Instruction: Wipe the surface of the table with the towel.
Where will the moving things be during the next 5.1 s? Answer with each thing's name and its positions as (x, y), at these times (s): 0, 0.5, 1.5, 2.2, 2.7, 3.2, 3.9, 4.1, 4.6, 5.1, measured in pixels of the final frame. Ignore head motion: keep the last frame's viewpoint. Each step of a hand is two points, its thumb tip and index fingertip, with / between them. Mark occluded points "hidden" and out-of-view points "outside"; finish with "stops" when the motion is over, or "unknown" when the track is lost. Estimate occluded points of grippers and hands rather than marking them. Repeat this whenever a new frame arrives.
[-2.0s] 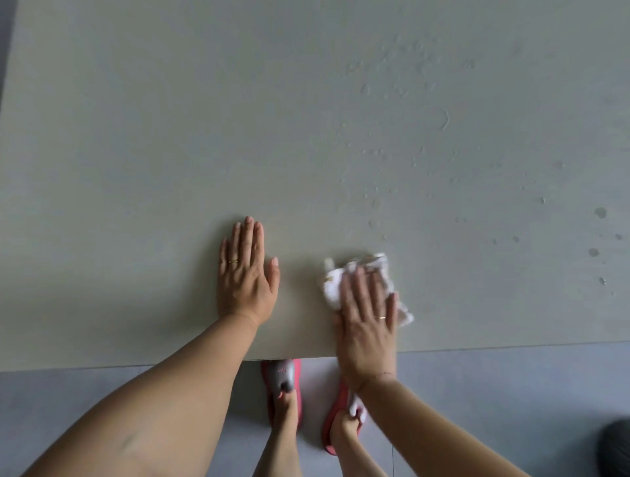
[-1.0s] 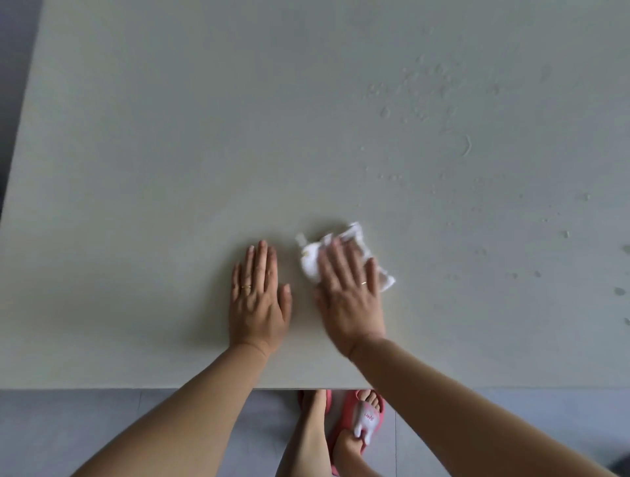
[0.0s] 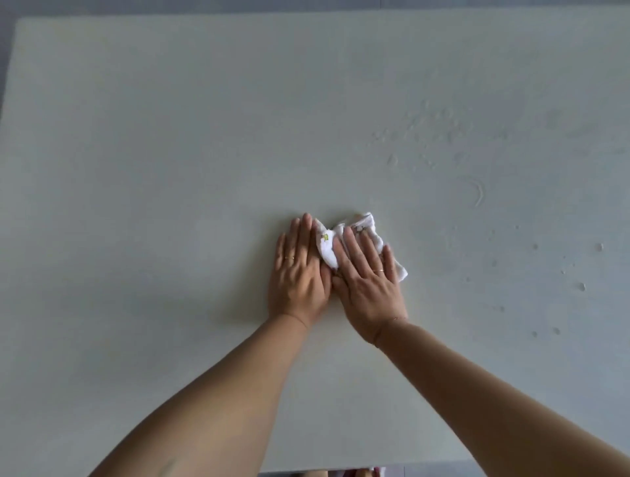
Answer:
white patterned towel: (356, 250) (355, 216) (370, 151) (378, 117) (348, 98) (340, 78) (374, 26) (368, 28) (439, 24) (477, 51)
left hand: (324, 257)/(310, 230) (321, 259)/(310, 231) (321, 258)/(310, 227) (344, 157)/(320, 132) (346, 160)/(320, 133) (348, 149)/(322, 120) (362, 119)/(334, 93) stops
right hand: (335, 273)/(335, 239) (346, 241)/(340, 206) (362, 175)/(353, 142) (354, 132)/(363, 99) (332, 114)/(332, 84) (324, 92)/(323, 63) (357, 33)/(360, 9) (346, 31)/(354, 9) (419, 23)/(432, 5) (454, 51)/(471, 29)

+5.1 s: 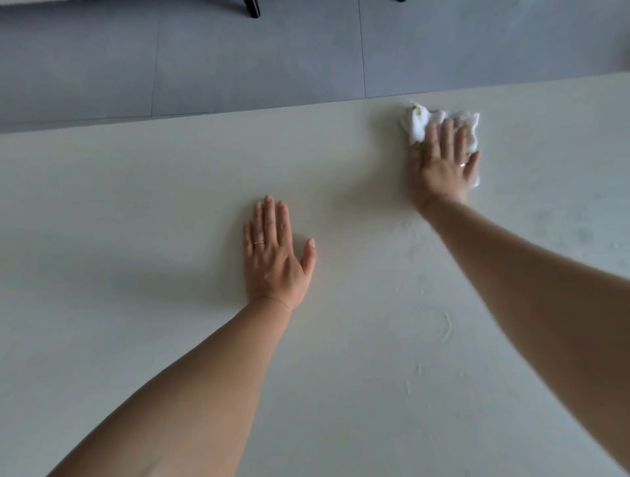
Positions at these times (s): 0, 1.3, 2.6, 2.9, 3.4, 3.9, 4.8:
white patterned towel: (443, 146) (416, 300) (420, 401) (478, 395) (495, 444) outside outside
left hand: (307, 238)/(277, 205) (344, 301)/(322, 265) (349, 366)/(333, 323) (349, 367)/(333, 323) (354, 419)/(334, 375) outside/(335, 459) outside/(387, 451)
right hand: (416, 148)/(435, 120) (399, 326)/(397, 284) (390, 417)/(394, 370) (442, 396)/(463, 353) (457, 441)/(481, 401) outside/(452, 476) outside

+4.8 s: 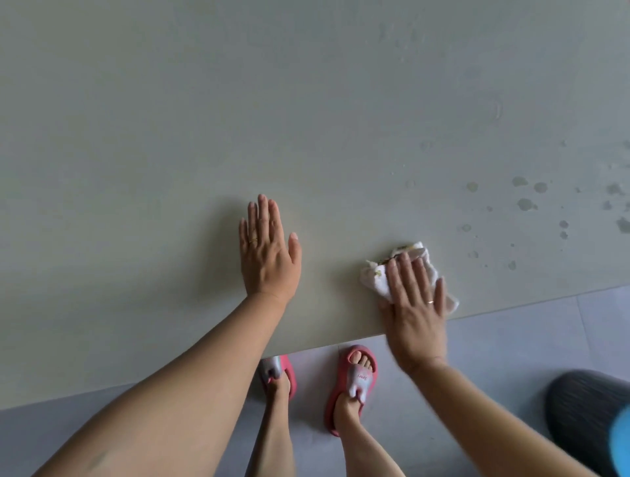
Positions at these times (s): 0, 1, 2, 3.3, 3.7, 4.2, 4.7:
white patterned towel: (408, 281) (413, 281) (418, 180) (364, 171) (383, 108) (377, 79) (356, 64)
left hand: (289, 234)/(268, 203) (321, 234)/(295, 204) (322, 173)/(303, 143) (310, 141)/(291, 113) stops
right hand: (386, 296)/(396, 260) (439, 273)/(445, 261) (389, 176)/(407, 148) (341, 181)/(343, 144) (360, 117)/(367, 82) (353, 87)/(356, 53) (333, 75)/(333, 41)

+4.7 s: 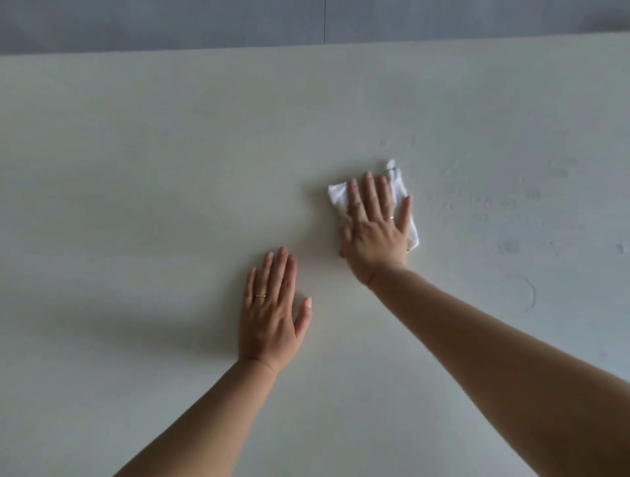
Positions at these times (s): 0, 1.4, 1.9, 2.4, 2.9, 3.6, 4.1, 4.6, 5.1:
white patterned towel: (374, 213) (372, 118) (383, 80) (367, 70) (424, 71) (451, 105) (463, 154) (487, 190) (496, 235)
left hand: (305, 295)/(287, 256) (313, 173)/(285, 150) (334, 146)/(309, 120) (336, 150)/(308, 123) (336, 148)/(308, 120) (397, 183)/(370, 155) (398, 182)/(372, 152) (395, 185)/(372, 146) (407, 275)/(384, 239)
right hand: (345, 220)/(351, 181) (345, 120)/(352, 82) (358, 77)/(366, 40) (344, 74)/(347, 35) (400, 70)/(414, 32) (435, 117)/(428, 84) (445, 170)/(440, 137) (471, 206)/(467, 172) (475, 252)/(477, 212)

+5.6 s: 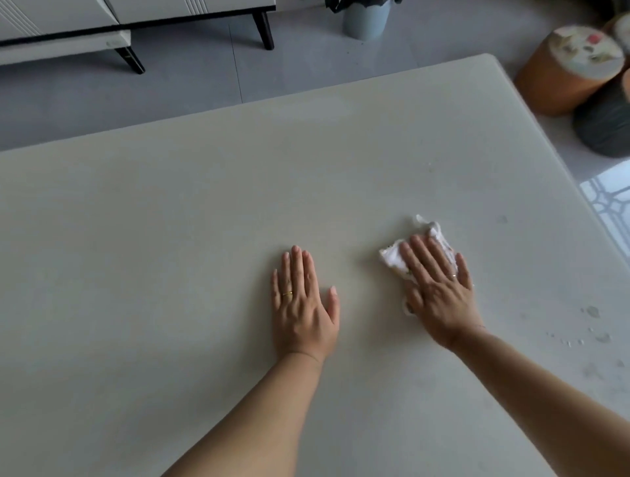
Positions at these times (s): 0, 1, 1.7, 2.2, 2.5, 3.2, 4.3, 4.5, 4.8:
white patterned towel: (424, 264) (455, 329) (436, 444) outside (551, 474) outside (524, 420) (561, 323) (504, 367)
left hand: (330, 289)/(302, 258) (354, 391)/(319, 357) (349, 393)/(319, 357) (347, 424)/(314, 387) outside/(339, 446) outside/(337, 447) (453, 373)/(418, 338) (451, 375)/(418, 337) (449, 378)/(416, 338)
right hand: (412, 284)/(407, 245) (443, 358)/(429, 311) outside/(412, 417) outside/(417, 470) outside/(518, 443) outside/(524, 463) (523, 465)/(494, 419) (550, 350)/(529, 308) (506, 403)/(477, 365)

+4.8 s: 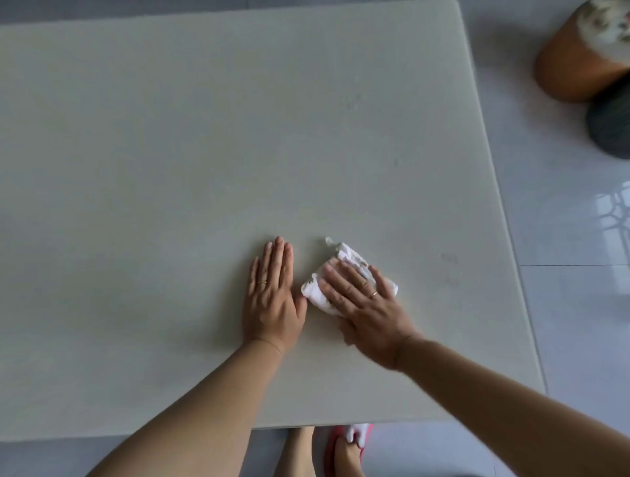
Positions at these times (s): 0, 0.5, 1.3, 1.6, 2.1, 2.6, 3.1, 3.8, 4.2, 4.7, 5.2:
white patterned towel: (348, 285) (344, 239) (363, 155) (383, 124) (379, 91) (384, 62) (380, 40) (339, 27) (359, 44) (389, 104) (415, 154)
left hand: (297, 285)/(283, 248) (297, 281)/(284, 251) (298, 169)/(280, 144) (298, 170)/(280, 143) (298, 165)/(282, 139) (304, 90)/(287, 61) (304, 92)/(287, 62) (303, 89)/(286, 66) (304, 89)/(287, 66) (303, 96)/(284, 64) (344, 185)/(322, 163)
right hand: (338, 314)/(324, 278) (341, 264)/(326, 231) (339, 170)/(349, 135) (367, 139)/(369, 111) (365, 103)/(367, 76) (370, 73)/(374, 45) (360, 48)/(371, 20) (328, 40)/(324, 14) (344, 62)/(345, 30) (377, 126)/(374, 91) (405, 180)/(402, 144)

